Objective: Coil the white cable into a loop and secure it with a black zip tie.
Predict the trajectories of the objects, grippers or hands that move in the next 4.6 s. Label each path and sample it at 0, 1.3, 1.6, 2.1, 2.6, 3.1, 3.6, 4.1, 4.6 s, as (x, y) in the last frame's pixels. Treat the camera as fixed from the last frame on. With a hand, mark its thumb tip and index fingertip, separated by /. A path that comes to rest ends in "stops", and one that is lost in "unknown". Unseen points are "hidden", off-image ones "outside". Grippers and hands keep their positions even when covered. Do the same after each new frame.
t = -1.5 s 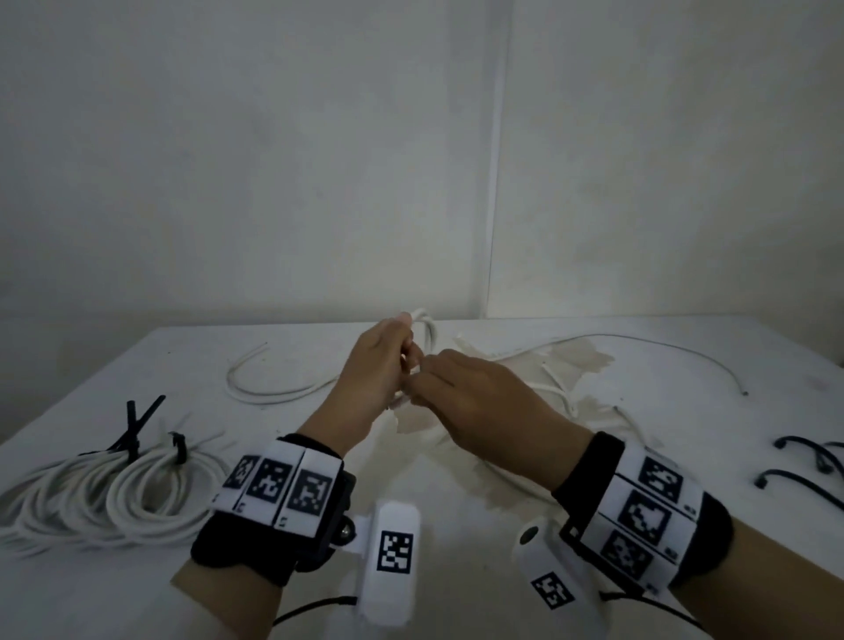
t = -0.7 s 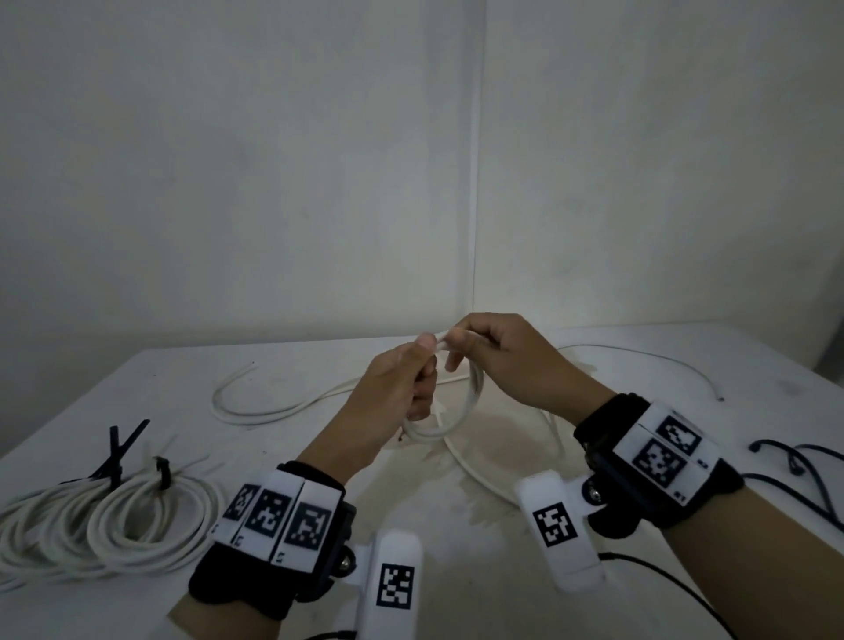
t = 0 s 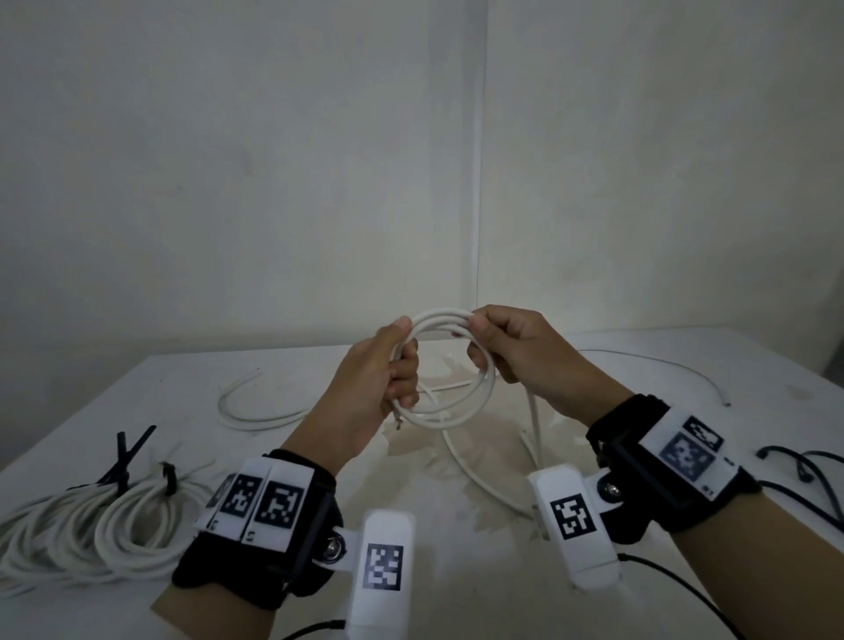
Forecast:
white cable: (444, 369) (366, 327) (364, 325) (389, 330) (395, 337) (460, 415) (473, 421) (470, 422) (452, 400)
left hand: (413, 317)/(415, 354) (321, 304)/(332, 320) (316, 299)/(331, 317) (349, 303)/(368, 325) (365, 315)/(385, 343) (436, 347)/(449, 386) (449, 350)/(458, 398) (445, 355)/(449, 399) (417, 336)/(427, 378)
right hand: (469, 314)/(458, 343) (463, 403)/(457, 398) (455, 413)/(442, 402) (437, 423)/(406, 382) (444, 407)/(432, 421) (446, 342)/(444, 348) (481, 386)/(480, 393) (489, 355)/(468, 374) (458, 372)/(451, 369)

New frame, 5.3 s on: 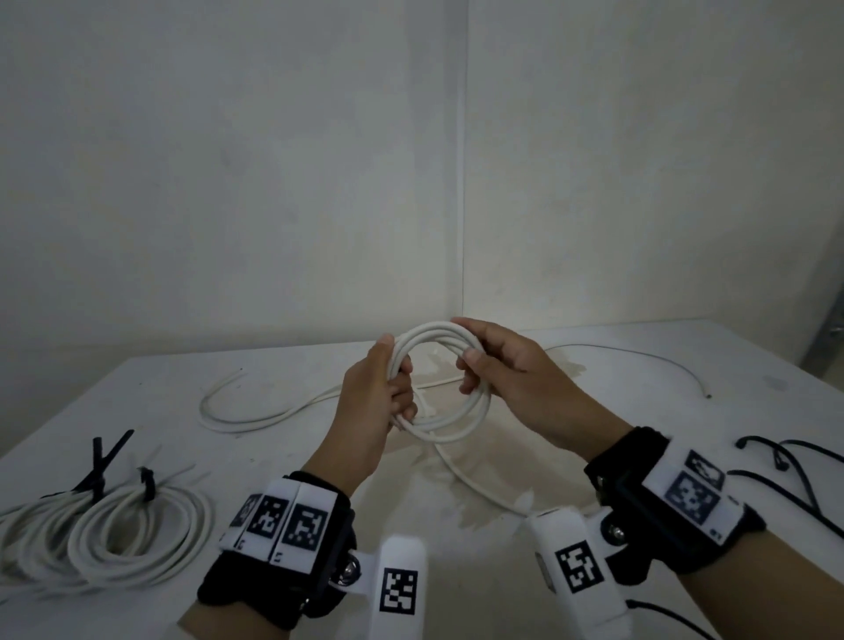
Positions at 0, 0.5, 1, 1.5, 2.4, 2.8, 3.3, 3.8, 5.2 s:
white cable: (439, 381) (454, 416) (467, 410) (479, 409) (547, 421) (580, 426) (574, 427) (493, 418) (455, 426)
black zip tie: (778, 486) (778, 486) (778, 486) (778, 486) (778, 486) (732, 476) (734, 467) (536, 386) (444, 387)
left hand: (392, 338)/(412, 371) (408, 342)/(437, 391) (437, 341)/(446, 396) (437, 349)/(454, 390) (511, 357)/(524, 400) (542, 366)/(554, 404) (540, 367)/(550, 404) (459, 358)/(471, 397) (419, 359)/(429, 393)
right hand: (460, 350)/(440, 321) (450, 351)/(443, 372) (517, 307)/(475, 361) (533, 318)/(477, 368) (589, 354)/(551, 386) (725, 457)/(725, 450) (759, 469)/(746, 465) (546, 401)/(540, 396) (451, 403)/(452, 412)

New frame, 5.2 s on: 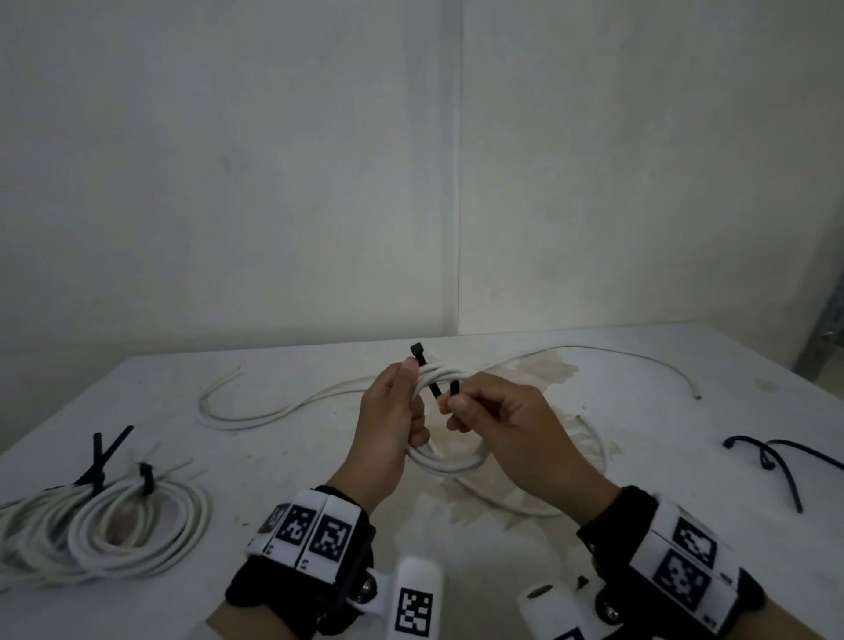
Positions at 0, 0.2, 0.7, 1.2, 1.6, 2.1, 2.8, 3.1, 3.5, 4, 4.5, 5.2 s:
white cable: (446, 422) (452, 427) (455, 430) (451, 430) (452, 432) (442, 422) (461, 450) (459, 463) (472, 454) (473, 448) (468, 444) (408, 453)
black zip tie: (433, 383) (438, 376) (441, 373) (438, 376) (447, 384) (431, 372) (463, 413) (462, 411) (479, 383) (478, 364) (480, 340) (411, 355)
left hand: (412, 357)/(420, 390) (414, 352)/(443, 382) (424, 353)/(444, 388) (424, 354)/(445, 391) (434, 358)/(457, 400) (415, 349)/(440, 379) (461, 382)/(472, 391) (459, 393)/(470, 409) (471, 380)/(477, 402) (476, 387)/(486, 399) (469, 376)/(475, 395) (409, 373)/(416, 403)
right hand: (440, 399)/(440, 407) (439, 391)/(448, 403) (443, 384)/(445, 395) (444, 381)/(443, 395) (442, 374)/(444, 387) (435, 385)/(437, 394) (442, 355)/(443, 384) (463, 331)/(463, 354) (475, 311)/(479, 348) (461, 348)/(478, 376) (459, 344)/(464, 350) (415, 358)/(404, 395)

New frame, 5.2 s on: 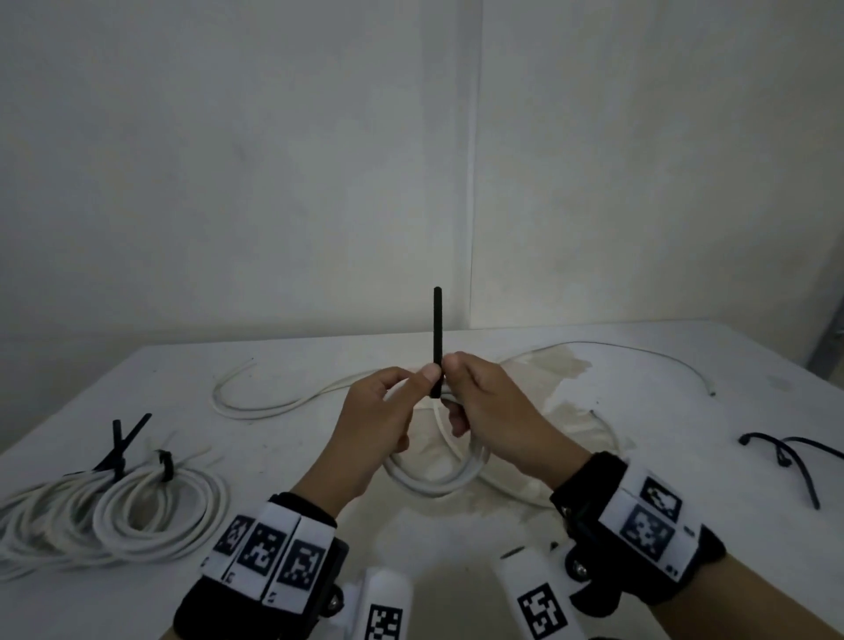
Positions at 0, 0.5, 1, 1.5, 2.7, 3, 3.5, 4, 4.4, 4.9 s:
white cable: (435, 442) (370, 433) (294, 455) (210, 500) (183, 492) stops
black zip tie: (438, 346) (388, 344) (311, 372) (225, 431) (220, 441) stops
white cable: (443, 429) (443, 429) (443, 429) (443, 429) (412, 388) (427, 371) (454, 348) (428, 285) (416, 311) (380, 303)
left hand: (433, 364)/(440, 394) (333, 399)/(350, 387) (261, 412)/(267, 393) (176, 462)/(183, 458) (317, 388)/(315, 383) (297, 398)/(299, 397) (305, 371)/(301, 367) (401, 305)/(399, 307) (389, 310)/(384, 320) (302, 322)/(313, 346)
right hand: (439, 349)/(428, 386) (389, 350)/(369, 379) (311, 396)/(282, 384) (329, 421)/(332, 407) (439, 425)/(438, 401) (475, 383)/(466, 378) (513, 339)/(506, 342) (440, 325)/(446, 285) (447, 323)/(452, 334) (460, 322)/(457, 321)

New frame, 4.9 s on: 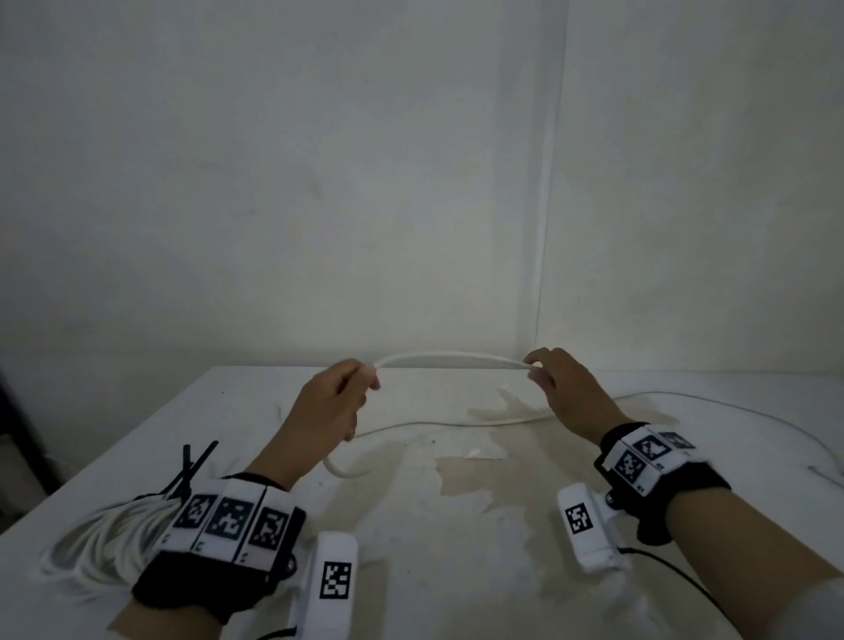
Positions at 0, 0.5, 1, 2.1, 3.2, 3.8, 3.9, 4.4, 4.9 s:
white cable: (455, 355) (412, 358) (385, 437) (548, 479) (592, 494) (579, 493) (578, 491) (579, 489) (590, 498)
left hand: (368, 365)/(378, 391) (388, 330)/(410, 314) (369, 367)/(382, 371) (483, 407)/(478, 430) (455, 404)/(481, 420) (514, 435)/(490, 411) (511, 435)/(501, 421) (493, 417)/(494, 428) (497, 408)/(483, 453)
right hand: (531, 369)/(526, 366) (445, 395)/(434, 402) (450, 433)/(424, 433) (516, 391)/(519, 414) (544, 394)/(547, 426) (543, 396)/(545, 425) (544, 398)/(548, 429) (542, 394)/(539, 422) (557, 395)/(552, 418)

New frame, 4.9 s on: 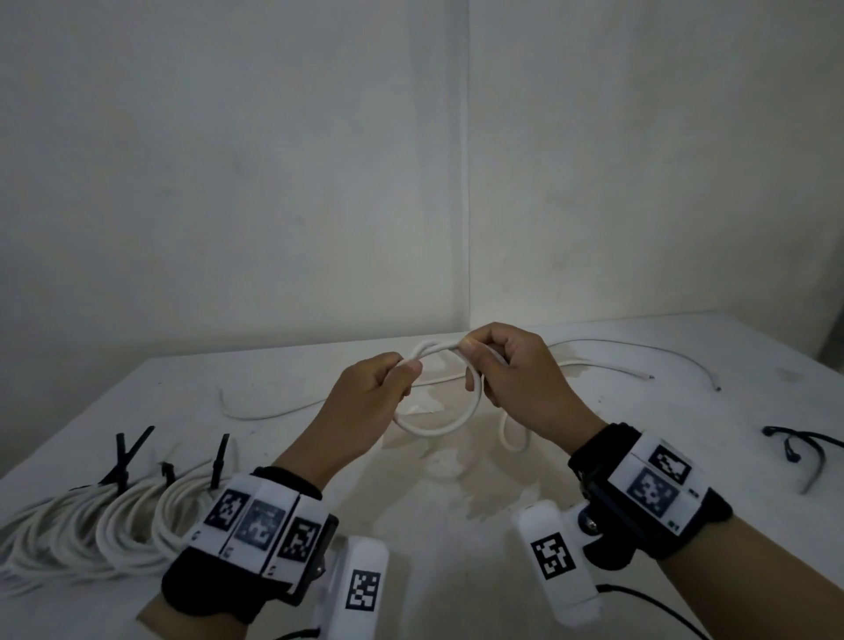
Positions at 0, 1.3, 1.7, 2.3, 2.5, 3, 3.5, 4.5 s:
white cable: (438, 389) (340, 349) (345, 360) (399, 417) (414, 406) (428, 410) (428, 408) (328, 331)
left hand: (412, 356)/(399, 395) (285, 333)/(286, 353) (313, 329)/(315, 351) (391, 373)/(391, 398) (402, 362)/(401, 392) (411, 354)/(410, 390) (417, 349)/(412, 386) (281, 297)/(289, 322)
right hand: (464, 339)/(460, 359) (479, 360)/(466, 349) (422, 431)/(408, 419) (391, 377)/(394, 379) (404, 357)/(411, 360) (416, 340)/(424, 367) (425, 338)/(426, 366) (461, 387)/(446, 374)

